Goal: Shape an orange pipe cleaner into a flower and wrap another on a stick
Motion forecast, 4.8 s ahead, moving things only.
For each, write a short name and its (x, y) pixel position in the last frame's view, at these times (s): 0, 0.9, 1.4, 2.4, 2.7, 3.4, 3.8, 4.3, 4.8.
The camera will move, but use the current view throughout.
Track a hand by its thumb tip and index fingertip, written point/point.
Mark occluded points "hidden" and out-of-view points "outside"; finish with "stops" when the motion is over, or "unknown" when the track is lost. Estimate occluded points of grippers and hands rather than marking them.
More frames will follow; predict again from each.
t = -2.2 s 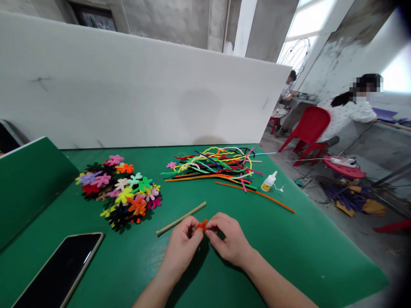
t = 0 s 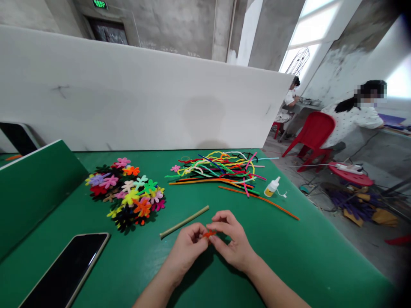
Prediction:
coiled orange pipe cleaner: (209, 234) (209, 233) (208, 232) (212, 237) (207, 228) (215, 228) (217, 231) (213, 227) (213, 229)
left hand: (212, 238)/(208, 242) (208, 236)/(211, 240) (209, 235)/(206, 238) (212, 240)/(214, 244) (205, 231)/(206, 235) (214, 230)/(217, 233) (213, 234)/(219, 232) (214, 229)/(213, 233) (215, 232)/(213, 236)
right hand: (213, 239)/(207, 229) (213, 229)/(216, 239) (212, 238)/(209, 228) (218, 233)/(221, 239) (218, 230)/(215, 222) (222, 223)/(225, 232) (221, 224)/(226, 233) (219, 228)/(215, 227) (219, 227)/(218, 231)

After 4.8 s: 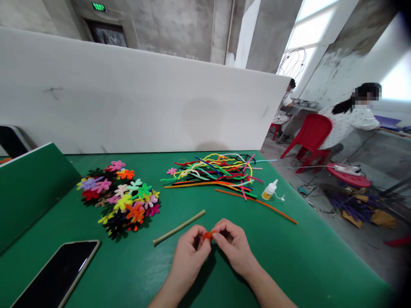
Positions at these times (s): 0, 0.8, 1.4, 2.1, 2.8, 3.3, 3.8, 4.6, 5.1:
coiled orange pipe cleaner: (208, 235) (210, 237) (210, 236) (211, 236) (211, 241) (211, 250) (211, 251) (211, 253) (211, 257)
left hand: (211, 238)/(208, 243) (208, 240)/(211, 245) (206, 240)/(212, 243) (210, 243)/(215, 245) (211, 243)/(207, 246) (213, 253)/(208, 254) (212, 255)/(206, 254) (212, 256)/(205, 255) (211, 262)/(206, 258)
right hand: (215, 234)/(214, 238) (215, 233)/(216, 239) (214, 233)/(217, 238) (216, 237)/(220, 241) (217, 237)/(217, 216) (216, 243)/(213, 221) (215, 241)/(208, 230) (215, 244)/(209, 226) (215, 247)/(207, 232)

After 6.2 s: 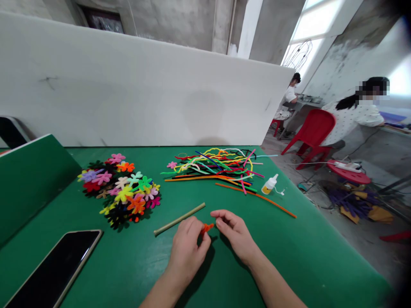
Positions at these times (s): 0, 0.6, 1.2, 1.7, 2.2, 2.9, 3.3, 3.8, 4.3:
coiled orange pipe cleaner: (207, 228) (208, 232) (209, 235) (208, 235) (204, 228) (211, 220) (209, 226) (208, 225) (208, 221)
left hand: (203, 230)/(205, 237) (205, 234)/(207, 240) (207, 236)/(207, 241) (206, 236)/(207, 242) (199, 230)/(200, 235) (212, 230)/(210, 213) (213, 230)/(215, 227) (214, 229)/(212, 231) (210, 226)/(212, 221)
right hand: (217, 220)/(212, 215) (213, 227)/(213, 210) (216, 234)/(209, 215) (213, 234)/(206, 224) (218, 222)/(212, 209) (217, 221)/(215, 210) (213, 226)/(209, 217) (212, 229)/(208, 217) (214, 226)/(211, 214)

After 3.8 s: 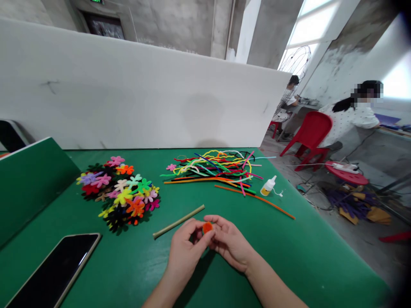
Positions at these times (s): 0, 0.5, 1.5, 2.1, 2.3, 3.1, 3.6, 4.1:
left hand: (213, 232)/(211, 233) (209, 228)/(211, 223) (208, 222)/(209, 233) (209, 227)/(209, 227) (206, 225)/(205, 225) (208, 225)/(209, 229) (208, 224)/(209, 225) (208, 226)/(211, 221)
right hand: (211, 231)/(207, 219) (213, 228)/(211, 216) (215, 230)/(212, 224) (211, 228)/(209, 215) (208, 226)/(205, 211) (215, 224)/(212, 214) (216, 222)/(214, 214) (217, 219)/(216, 214)

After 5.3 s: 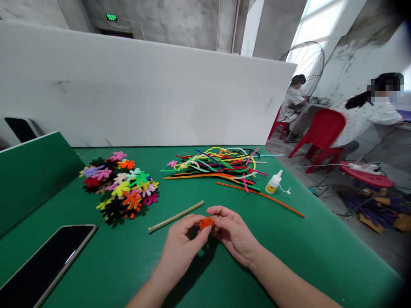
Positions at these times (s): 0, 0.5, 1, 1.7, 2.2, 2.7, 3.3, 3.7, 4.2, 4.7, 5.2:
coiled orange pipe cleaner: (206, 223) (205, 222) (206, 221) (205, 221) (208, 220) (207, 220) (208, 217) (210, 215) (206, 219) stops
left hand: (211, 229)/(213, 224) (210, 222)/(210, 225) (213, 225)/(213, 223) (203, 216)/(205, 222) (204, 219)/(204, 224) (202, 220)/(203, 221) (203, 218)/(203, 221) (207, 222)/(212, 215) (210, 226)/(213, 219) (208, 223)/(211, 217) (208, 220)/(210, 217)

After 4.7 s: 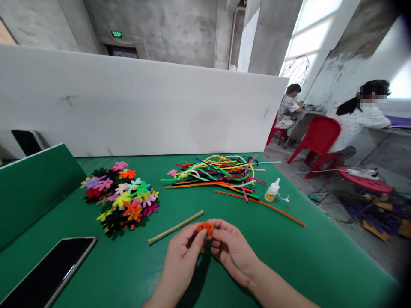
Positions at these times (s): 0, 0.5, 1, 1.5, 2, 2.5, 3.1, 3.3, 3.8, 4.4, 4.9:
left hand: (209, 234)/(212, 227) (209, 230)/(211, 227) (214, 234)/(215, 236) (207, 229)/(210, 232) (207, 229)/(209, 235) (202, 226)/(206, 235) (204, 226)/(204, 230) (203, 227)/(205, 231) (206, 230)/(204, 239) (206, 231)/(204, 237) (206, 232)/(208, 228)
right hand: (211, 231)/(210, 225) (211, 233)/(210, 224) (213, 229)/(212, 223) (207, 231)/(205, 227) (206, 234)/(205, 227) (211, 230)/(207, 225) (212, 234)/(206, 225) (212, 234)/(205, 225) (210, 236)/(205, 233) stops

